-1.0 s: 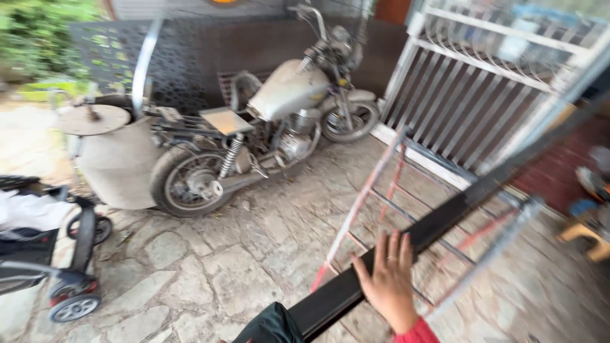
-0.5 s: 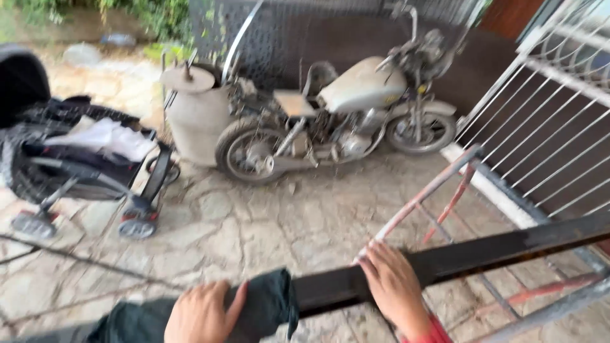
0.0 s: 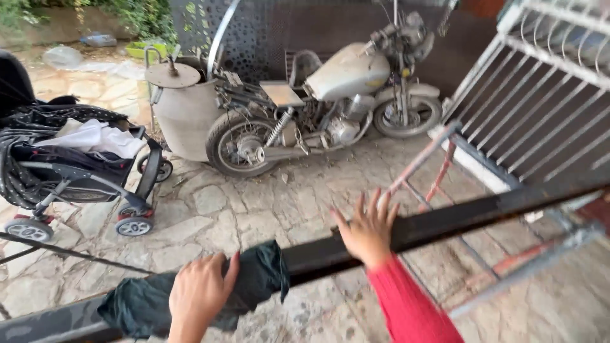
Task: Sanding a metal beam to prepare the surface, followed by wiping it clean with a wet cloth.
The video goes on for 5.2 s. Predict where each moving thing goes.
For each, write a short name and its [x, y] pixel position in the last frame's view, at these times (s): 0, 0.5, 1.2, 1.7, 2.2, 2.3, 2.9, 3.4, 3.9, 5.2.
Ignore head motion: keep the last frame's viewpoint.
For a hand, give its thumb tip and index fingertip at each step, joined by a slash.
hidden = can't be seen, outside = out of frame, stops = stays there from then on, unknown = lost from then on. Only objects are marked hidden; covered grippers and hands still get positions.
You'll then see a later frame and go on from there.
dark sandpaper sheet: [370, 238] [370, 240] [367, 247] [374, 246] [333, 266] [328, 269] [388, 248] [385, 230] [378, 235] [404, 228]
left hand: [238, 258]/[218, 279] [235, 258]/[215, 280] [232, 253]/[214, 281] [225, 245]/[218, 271] [224, 247]/[217, 273] [225, 246]/[216, 275] [232, 248]/[215, 278] [239, 250]/[227, 266] [251, 250]/[238, 276] [248, 250]/[236, 277]
right hand: [325, 209]/[354, 191] [327, 205]/[373, 199] [313, 256]/[332, 216] [317, 263]/[326, 223] [302, 243]/[317, 214] [289, 255]/[314, 218] [347, 216]/[364, 205] [347, 204]/[370, 191] [329, 206]/[358, 215] [365, 201]/[368, 193]

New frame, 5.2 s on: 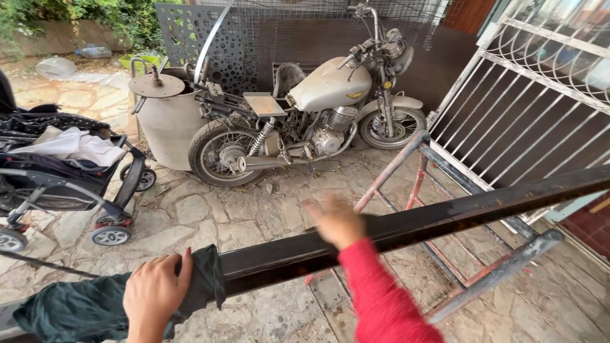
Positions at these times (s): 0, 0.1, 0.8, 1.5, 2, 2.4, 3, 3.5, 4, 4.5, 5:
dark sandpaper sheet: [345, 232] [324, 255] [379, 229] [360, 247] [385, 229] [382, 232] [325, 237] [274, 258] [278, 262] [268, 263] [277, 250]
right hand: [305, 204]/[313, 197] [284, 227]/[306, 204] [357, 191]/[377, 188] [327, 219]/[335, 212] [358, 203]/[360, 215] [342, 201]/[362, 201] [286, 205]/[305, 196] [231, 222]/[259, 202] [233, 228]/[266, 211] [217, 237]/[250, 213] [218, 223]/[256, 209]

